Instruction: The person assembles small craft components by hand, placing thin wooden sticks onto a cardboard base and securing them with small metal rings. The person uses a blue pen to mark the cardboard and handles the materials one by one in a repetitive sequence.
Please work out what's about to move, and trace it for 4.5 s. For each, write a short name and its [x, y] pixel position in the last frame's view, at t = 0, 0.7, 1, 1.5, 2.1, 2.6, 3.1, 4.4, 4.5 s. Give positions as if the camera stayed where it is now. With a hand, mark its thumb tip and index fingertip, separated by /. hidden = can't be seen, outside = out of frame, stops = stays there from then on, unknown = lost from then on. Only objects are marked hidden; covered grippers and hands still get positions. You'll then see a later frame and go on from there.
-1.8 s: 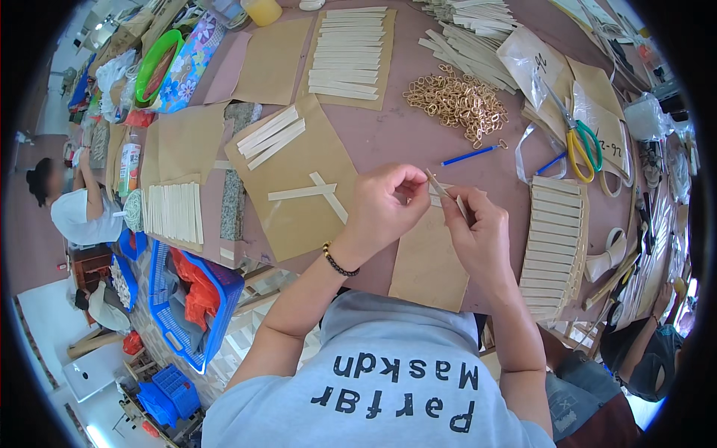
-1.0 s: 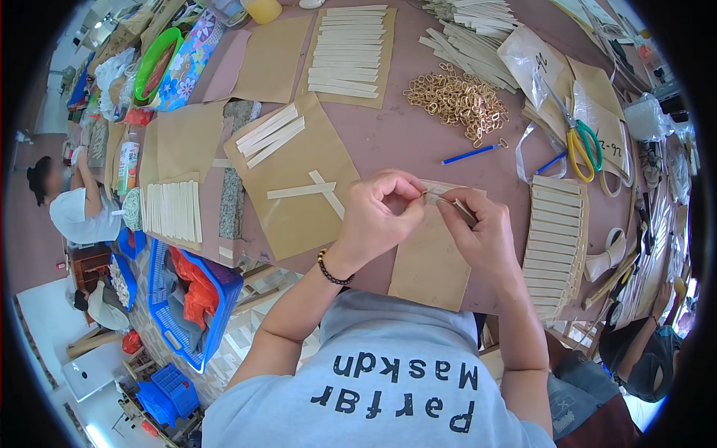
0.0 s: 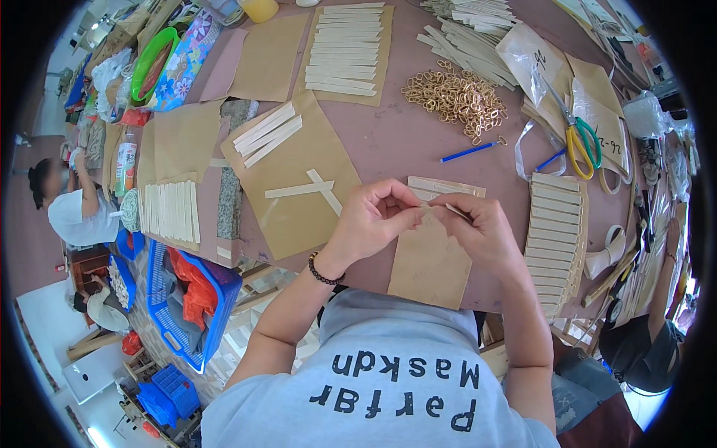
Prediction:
thin cream strip: [439, 207] [457, 178] [479, 178] [456, 193] [431, 210] [436, 212] [438, 211] [432, 209] [432, 209]
thin cream strip: [460, 211] [465, 196] hidden hidden hidden hidden hidden [442, 189] [434, 190]
left hand: [417, 213]/[414, 206] [422, 211]/[427, 199] [447, 209]/[446, 208] [438, 252]/[436, 227] [421, 262]/[419, 232] [421, 261]/[417, 233] [422, 260]/[416, 217] [421, 193]/[417, 191] [418, 194]/[415, 193]
right hand: [444, 206]/[440, 204] [453, 194]/[452, 196] [476, 192]/[477, 188] [489, 182]/[487, 182] [442, 211]/[444, 218] [453, 214]/[454, 216] [463, 215]/[472, 213] [446, 203]/[446, 188] [441, 206]/[443, 194]

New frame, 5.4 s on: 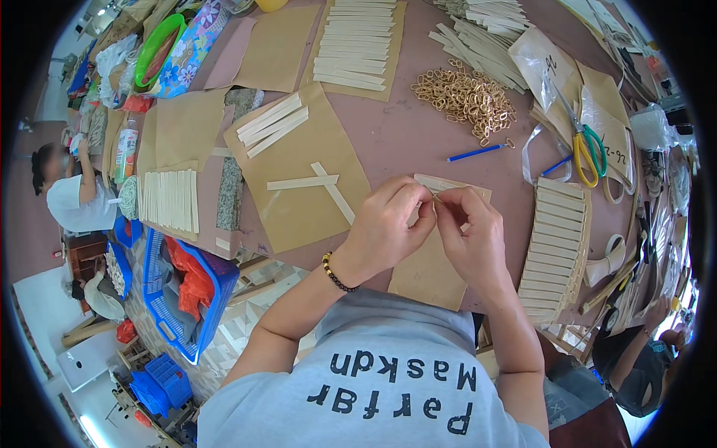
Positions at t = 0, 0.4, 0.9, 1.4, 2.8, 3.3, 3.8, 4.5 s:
thin cream strip: [439, 198] [441, 202] [441, 218] [441, 217] [434, 218] [430, 219] [443, 222] [440, 219]
left hand: [426, 206]/[424, 200] [421, 210]/[420, 206] [409, 229]/[416, 222] [418, 224]/[419, 217] [425, 267]/[423, 239] [424, 270]/[422, 241] [423, 269]/[420, 239] [426, 267]/[423, 225]
right hand: [440, 208]/[443, 200] [443, 211]/[444, 199] [435, 224]/[433, 214] [438, 221]/[436, 214] [448, 217]/[447, 218] [438, 218]/[441, 223] [469, 226]/[472, 226] [469, 223]/[475, 213]

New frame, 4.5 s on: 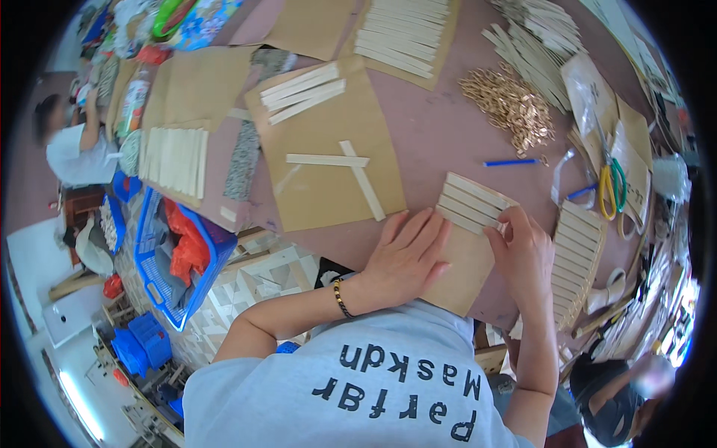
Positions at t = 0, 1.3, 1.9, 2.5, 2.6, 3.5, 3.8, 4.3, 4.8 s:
thin cream strip: [363, 180] [409, 236] [406, 281] [493, 218] [502, 211] [479, 197] [472, 199] [466, 204] [466, 218]
thin cream strip: [327, 160] [327, 160] [420, 176] [531, 206] [536, 212] [499, 211] [491, 214] [480, 213] [483, 219]
left hand: [439, 267]/[444, 225] [383, 266]/[398, 267] [372, 250]/[382, 246] [487, 150]/[490, 140] [490, 128]/[489, 120] [459, 192]/[460, 184] [456, 199]/[455, 189] [449, 208]/[453, 205] [436, 213]/[441, 208]
right hand: [490, 230]/[498, 221] [374, 157]/[366, 127] [378, 182]/[381, 175] [499, 201]/[494, 188] [507, 204]/[503, 192] [481, 205]/[489, 204] [474, 212]/[482, 206] [468, 217]/[473, 204] [467, 223]/[472, 206]

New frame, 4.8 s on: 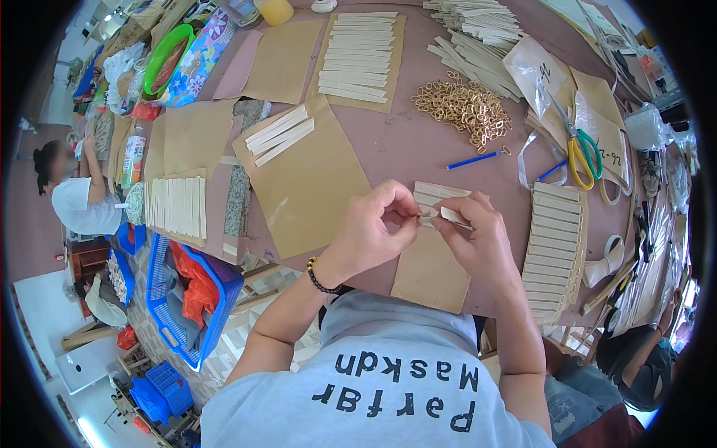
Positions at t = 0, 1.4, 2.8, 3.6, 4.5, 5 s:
thin cream strip: [439, 220] [451, 202] [433, 236] [439, 239] [432, 226] [432, 226]
thin cream strip: [454, 216] [485, 223] [456, 226] [475, 235] [484, 207] [446, 205]
small gold metal ring: hidden hidden hidden hidden [436, 145] [434, 201]
left hand: [411, 221]/[413, 214] [419, 223]/[425, 206] [418, 277]/[417, 251] [414, 275]/[414, 251] [433, 144]/[426, 145] [428, 205]/[427, 200]
right hand: [441, 224]/[442, 208] [465, 209]/[460, 203] [440, 234]/[441, 239] [466, 240]/[477, 234] [495, 202]/[486, 209] [453, 212]/[449, 206]

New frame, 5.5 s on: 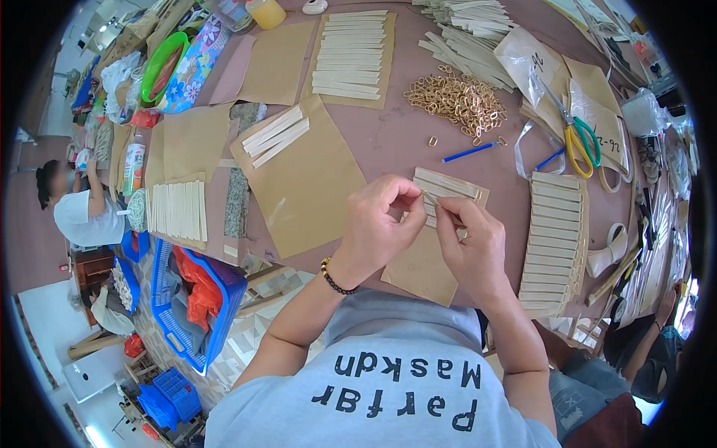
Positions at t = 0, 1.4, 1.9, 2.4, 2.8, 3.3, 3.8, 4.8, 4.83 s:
thin cream strip: [434, 200] [434, 225] [437, 229] [457, 206] [457, 217] [421, 230] [423, 232] [428, 233] [428, 233]
small gold metal ring: [423, 195] [420, 226] [425, 229] hidden hidden hidden hidden hidden hidden
left hand: [417, 199]/[416, 194] [408, 233]/[414, 223] [420, 237]/[413, 226] [418, 224]/[418, 207] [426, 259]/[426, 241] [412, 272]/[406, 245] [412, 272]/[408, 245] [360, 207]/[336, 167] [343, 190]/[315, 154]
right hand: [441, 212]/[444, 205] [437, 230]/[433, 222] [441, 235]/[436, 227] [464, 210]/[459, 202] [456, 222]/[448, 222] [431, 232]/[432, 238] [434, 233]/[435, 237] [461, 238]/[472, 233] [458, 237]/[468, 232]

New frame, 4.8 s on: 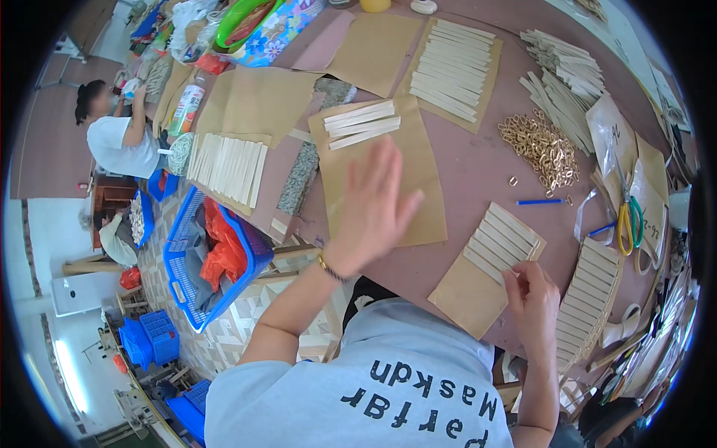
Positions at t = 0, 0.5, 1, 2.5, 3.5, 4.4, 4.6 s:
large brown paper sheet: [378, 176] [382, 175] [374, 190] [401, 188] stops
bunch of cream strips: [362, 124] [378, 129] [372, 163] [560, 257] [529, 256] stops
small gold metal ring: [513, 180] [513, 180] [513, 180] [513, 180] [499, 226] [497, 245] [494, 248]
left hand: [415, 200]/[397, 155] [392, 171]/[361, 131] [404, 243]/[409, 207] [410, 165]/[407, 150] [487, 227]/[486, 223] [483, 244]/[489, 240] [480, 247]/[485, 241]
right hand: [507, 277]/[517, 275] [475, 270]/[481, 261] [411, 220]/[396, 176] [544, 248]/[539, 238] [506, 251]/[510, 247] stops

